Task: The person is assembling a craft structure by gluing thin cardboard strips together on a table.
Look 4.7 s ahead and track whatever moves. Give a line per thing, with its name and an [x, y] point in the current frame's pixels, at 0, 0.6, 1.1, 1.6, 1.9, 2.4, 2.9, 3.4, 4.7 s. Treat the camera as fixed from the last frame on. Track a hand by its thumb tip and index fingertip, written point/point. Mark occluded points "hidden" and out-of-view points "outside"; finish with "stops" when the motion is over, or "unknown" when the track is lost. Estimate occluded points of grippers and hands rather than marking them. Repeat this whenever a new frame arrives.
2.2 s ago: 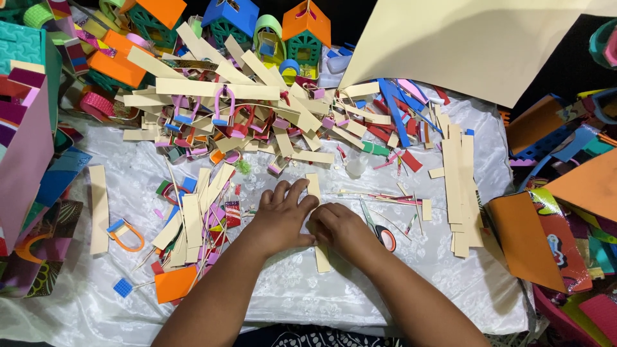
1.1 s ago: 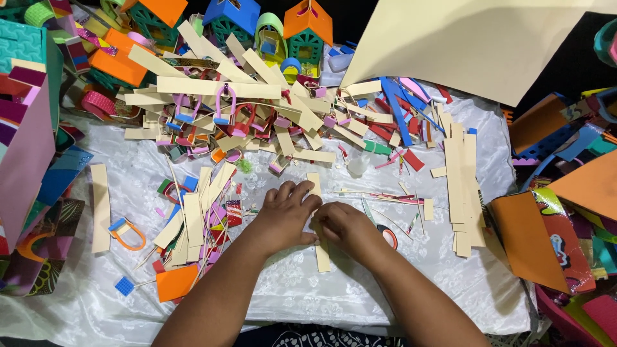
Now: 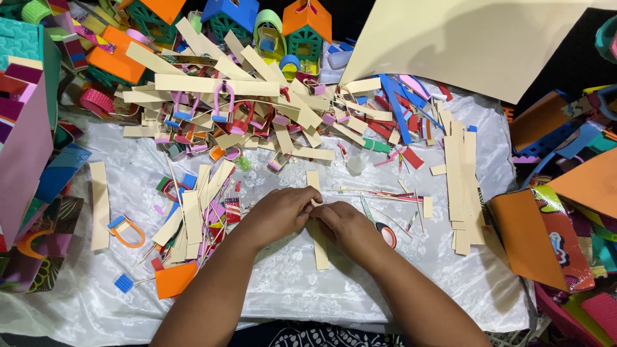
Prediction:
cream cardboard strip: [317, 220] [317, 220] [317, 220] [317, 220] [317, 220] [317, 220] [316, 220] [318, 218] [315, 205]
small red and cream cardboard sliver: [315, 203] [316, 206] [317, 205] hidden hidden hidden hidden hidden [329, 193]
left hand: [305, 217]/[317, 205] [307, 219]/[316, 207] [310, 221]/[317, 206] [301, 214]/[310, 201] [303, 210]/[300, 210] [305, 198]/[299, 204] [319, 201]/[303, 203] [324, 202]/[301, 203] [311, 241]/[293, 237]
right hand: [324, 221]/[315, 216] [323, 219]/[315, 211] [325, 220]/[316, 220] [324, 221]/[315, 218] [323, 223]/[313, 219] [326, 225]/[316, 208] [323, 222]/[317, 214] [324, 226]/[320, 220] [333, 194]/[333, 191]

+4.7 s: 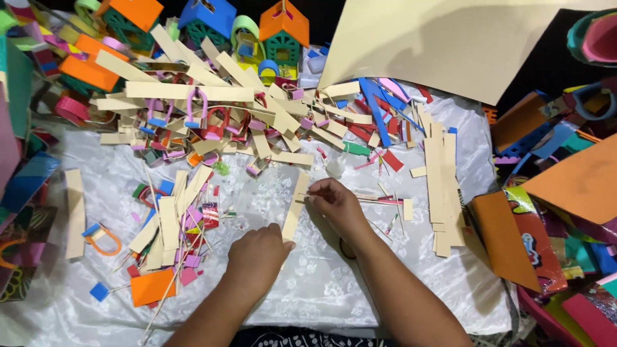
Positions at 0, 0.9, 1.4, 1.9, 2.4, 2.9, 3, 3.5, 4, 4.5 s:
cream cardboard strip: [295, 208] [293, 203] [300, 229] stops
left hand: [292, 244]/[274, 240] [285, 220]/[277, 218] [298, 245]/[284, 261] [290, 252]/[288, 218] [299, 253]/[295, 220] [297, 252]/[295, 218] [296, 251]/[294, 218] [296, 251]/[297, 219] [301, 251]/[296, 219] [302, 252]/[295, 219]
right hand: [311, 197]/[311, 193] [328, 207]/[326, 203] [326, 217]/[321, 206] [313, 229]/[311, 220] [308, 236]/[305, 220] [307, 236]/[297, 221] [306, 237]/[296, 221] [308, 231]/[297, 221] [321, 223]/[322, 215] [316, 232]/[314, 225]

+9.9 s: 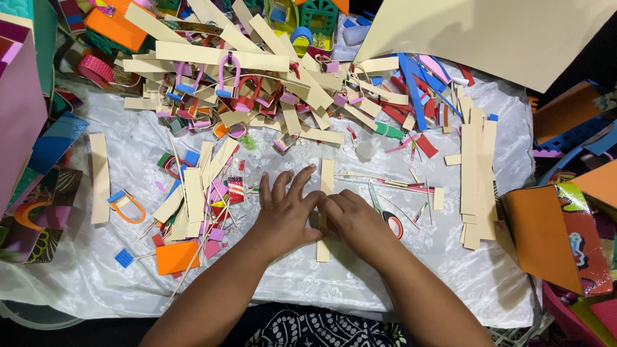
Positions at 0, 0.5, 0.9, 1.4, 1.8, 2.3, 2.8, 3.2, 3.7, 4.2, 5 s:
right hand: [330, 220]/[326, 210] [335, 214]/[330, 207] [354, 208]/[351, 197] [341, 217]/[340, 206] [332, 218]/[330, 207] [337, 218]/[336, 204] [342, 215]/[340, 206] [343, 217]/[340, 207] [332, 217]/[327, 209] stops

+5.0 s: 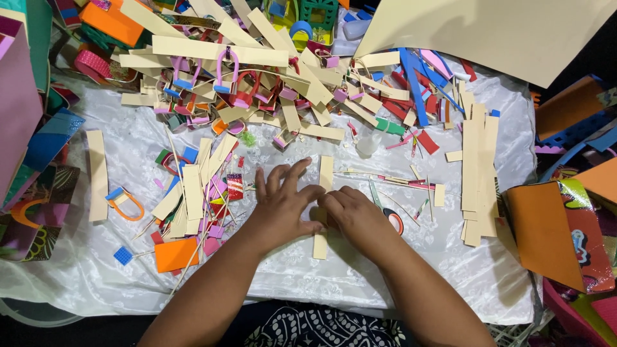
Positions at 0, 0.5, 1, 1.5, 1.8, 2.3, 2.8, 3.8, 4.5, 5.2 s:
left hand: [319, 227]/[321, 198] [315, 222]/[316, 200] [312, 219]/[316, 198] [314, 220]/[315, 198] [315, 222]/[316, 198] [316, 223]/[316, 199] [316, 222]/[316, 199] [313, 220]/[314, 195] [314, 214]/[314, 204] [317, 211]/[317, 206]

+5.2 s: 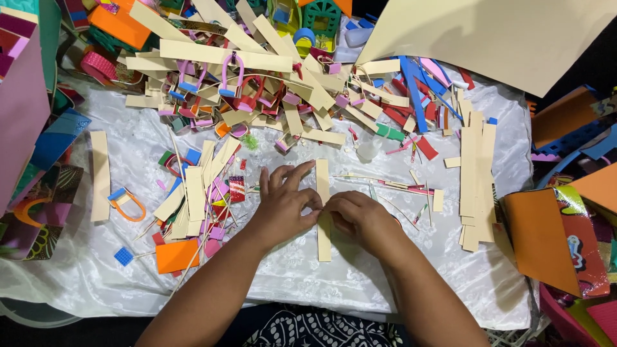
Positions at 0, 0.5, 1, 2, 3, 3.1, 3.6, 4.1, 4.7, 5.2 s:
left hand: [318, 214]/[318, 209] [319, 213]/[319, 209] [318, 213]/[318, 209] [319, 213]/[320, 209] [321, 212]/[323, 211] [321, 213]/[321, 212] [320, 213]/[321, 209] [316, 209]/[317, 205] [318, 216]/[317, 208] [309, 201]/[325, 191]
right hand: [335, 214]/[327, 210] [336, 215]/[327, 210] [339, 213]/[332, 210] [338, 219]/[333, 213] [337, 215]/[332, 210] [335, 217]/[329, 211] [330, 216]/[327, 212] [331, 216]/[328, 212] [352, 213]/[352, 207] [333, 236]/[336, 224]

